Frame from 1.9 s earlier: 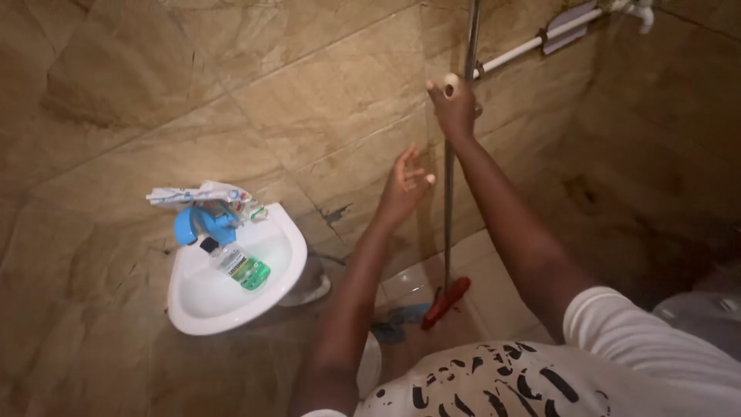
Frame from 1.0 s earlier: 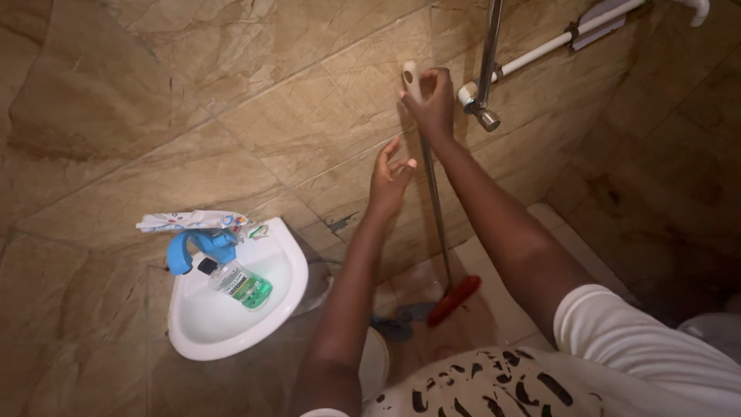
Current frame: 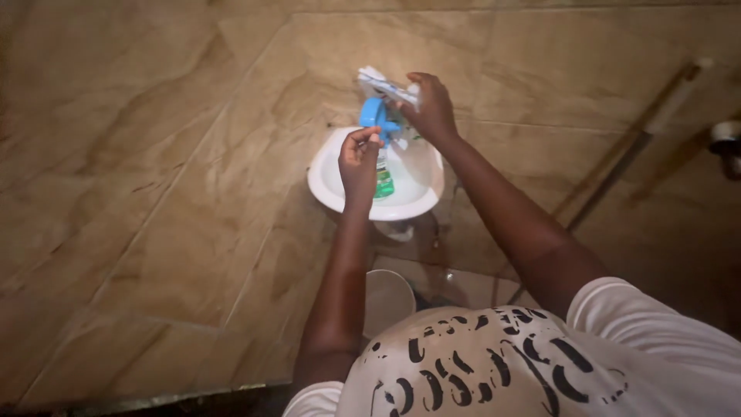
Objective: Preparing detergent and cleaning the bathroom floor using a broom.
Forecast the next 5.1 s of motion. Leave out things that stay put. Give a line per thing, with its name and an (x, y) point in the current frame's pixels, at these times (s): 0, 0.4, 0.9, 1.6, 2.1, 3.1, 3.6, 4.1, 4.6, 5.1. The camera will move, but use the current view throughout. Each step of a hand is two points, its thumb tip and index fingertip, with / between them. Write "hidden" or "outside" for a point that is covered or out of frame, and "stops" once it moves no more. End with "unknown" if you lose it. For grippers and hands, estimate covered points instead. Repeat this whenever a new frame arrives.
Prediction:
white and green detergent bag: (389, 88) (382, 88) (461, 98) (639, 194) (713, 192) (696, 241) (682, 278) (668, 275) (663, 288) (637, 273)
left hand: (376, 137)/(375, 131) (370, 150)/(370, 144) (409, 118)/(398, 92) (583, 198)/(580, 186) (604, 240)/(592, 230) (631, 283)/(638, 267) (629, 279)/(622, 271) (626, 282)/(616, 276) (617, 286)/(606, 279) (600, 285)/(591, 279)
right hand: (399, 105)/(412, 76) (416, 89)/(418, 81) (558, 112)/(575, 119) (686, 206)/(705, 211) (667, 284)/(680, 294) (638, 298)/(647, 303) (646, 305)/(653, 307) (630, 294)/(649, 303) (622, 286)/(652, 298) (609, 294)/(627, 301)

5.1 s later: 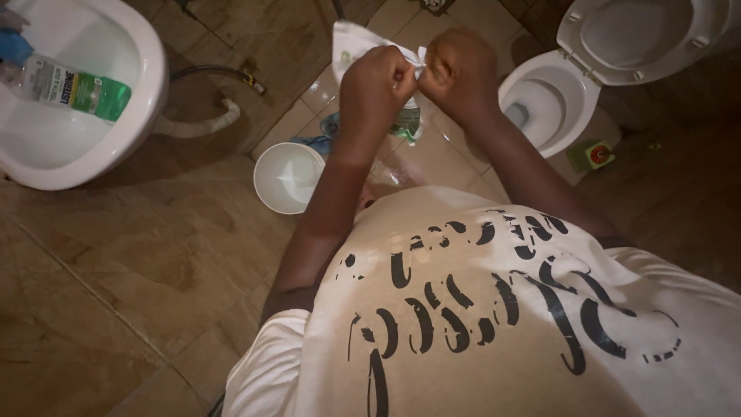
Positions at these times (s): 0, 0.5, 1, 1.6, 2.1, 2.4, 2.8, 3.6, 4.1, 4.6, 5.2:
white and green detergent bag: (399, 79) (400, 92) (406, 99) (417, 46) (459, 10) outside outside outside outside outside outside
left hand: (412, 70)/(401, 72) (403, 76)/(394, 77) (406, 84)/(396, 79) (441, 50)/(434, 51) outside outside outside outside outside outside outside
right hand: (425, 71)/(441, 66) (423, 79)/(436, 75) (414, 76)/(425, 65) (450, 57)/(457, 50) outside outside outside outside outside outside outside

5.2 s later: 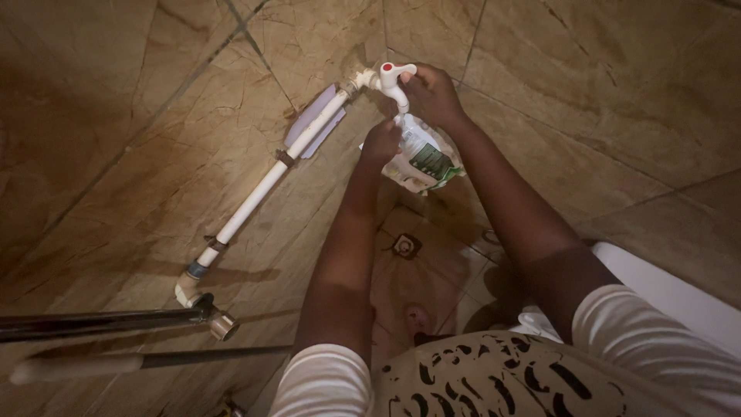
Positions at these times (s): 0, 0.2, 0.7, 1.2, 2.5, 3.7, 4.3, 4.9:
white and green detergent bag: (418, 156) (417, 157) (417, 152) (414, 154) (412, 160) (410, 165) (409, 166) (406, 170)
white tap handle with red dot: (396, 71) (398, 75) (389, 87) stops
left hand: (399, 127)/(401, 133) (397, 129)/(398, 136) (397, 126)/(401, 131) (397, 130)/(400, 135) (395, 135)/(399, 140) (396, 141)/(399, 146) (394, 143)/(397, 149) (393, 148)/(395, 153)
right hand: (403, 74)/(395, 71) (407, 87)/(402, 82) (414, 113)/(416, 106) (415, 116)/(415, 114) (409, 125)/(406, 119) (406, 128)/(407, 124) (403, 130)/(405, 127) (403, 136)/(404, 132)

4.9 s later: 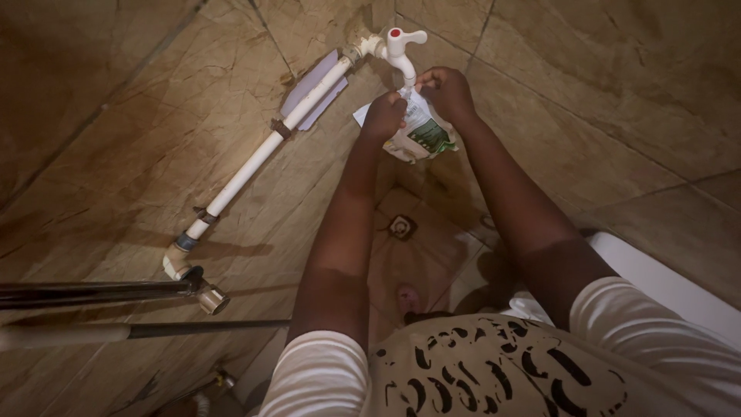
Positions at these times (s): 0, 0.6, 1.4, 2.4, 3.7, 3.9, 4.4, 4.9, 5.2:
white and green detergent bag: (415, 127) (417, 133) (418, 131) (443, 116) (419, 211) (466, 231) (486, 281) (439, 334) (396, 360)
left hand: (404, 101)/(406, 108) (407, 106)/(409, 112) (407, 106)/(409, 111) (352, 207)/(354, 208) (355, 266)/(349, 245) (378, 296)/(371, 271) (397, 351)/(385, 323) (351, 410)/(346, 375) outside/(306, 408)
right hand: (418, 89)/(419, 85) (420, 94)/(422, 90) (427, 67)/(427, 53) (467, 132)/(460, 133) (461, 212)/(461, 208) (495, 232)/(481, 225) (512, 291)/(500, 281) (463, 326)/(453, 318) (413, 349)/(415, 342)

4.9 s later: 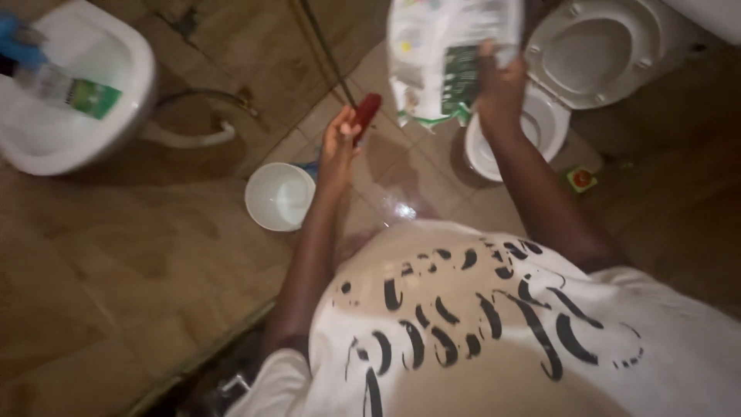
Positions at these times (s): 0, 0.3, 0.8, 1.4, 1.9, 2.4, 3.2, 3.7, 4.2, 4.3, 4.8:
white and green detergent bag: (448, 58) (397, 89) (363, 122) (363, 129) (343, 130) (345, 139) (346, 157) (357, 135) (327, 119) (321, 120) (320, 140)
left hand: (345, 127)/(346, 112) (299, 150)/(306, 131) (284, 145)/(299, 129) (294, 150)/(309, 135) (295, 158)/(311, 144) (304, 159)/(317, 149) (325, 163)/(323, 160) (337, 143)/(334, 134) (316, 164)/(313, 153) (311, 157)/(307, 147) (277, 137)/(287, 134)
right hand: (476, 43)/(469, 45) (417, 73)/(420, 76) (392, 119)/(397, 120) (378, 131)/(377, 130) (357, 145)/(355, 144) (373, 145)/(367, 136) (374, 145)/(367, 145) (380, 125)/(387, 110) (353, 133)/(367, 94) (349, 139)/(355, 100) (355, 154)/(348, 123)

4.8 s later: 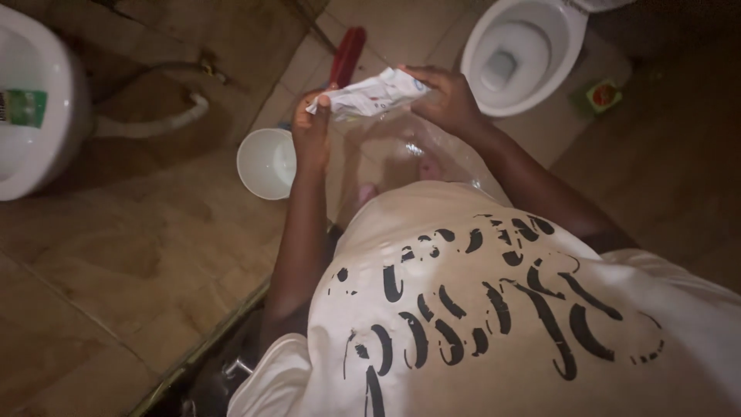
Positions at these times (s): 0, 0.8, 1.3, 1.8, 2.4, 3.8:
white and green detergent bag: (370, 93) (451, 6) (431, 27) (405, 62) (409, 54) (413, 34)
left hand: (323, 97)/(329, 92) (302, 94)/(321, 59) (334, 85)/(348, 61) (354, 76)/(364, 69) (356, 67)/(356, 47) (341, 85)/(343, 68)
right hand: (414, 102)/(403, 66) (482, 12)/(482, 5) (457, 43)/(456, 30) (443, 77)/(442, 75) (458, 59)/(468, 9) outside

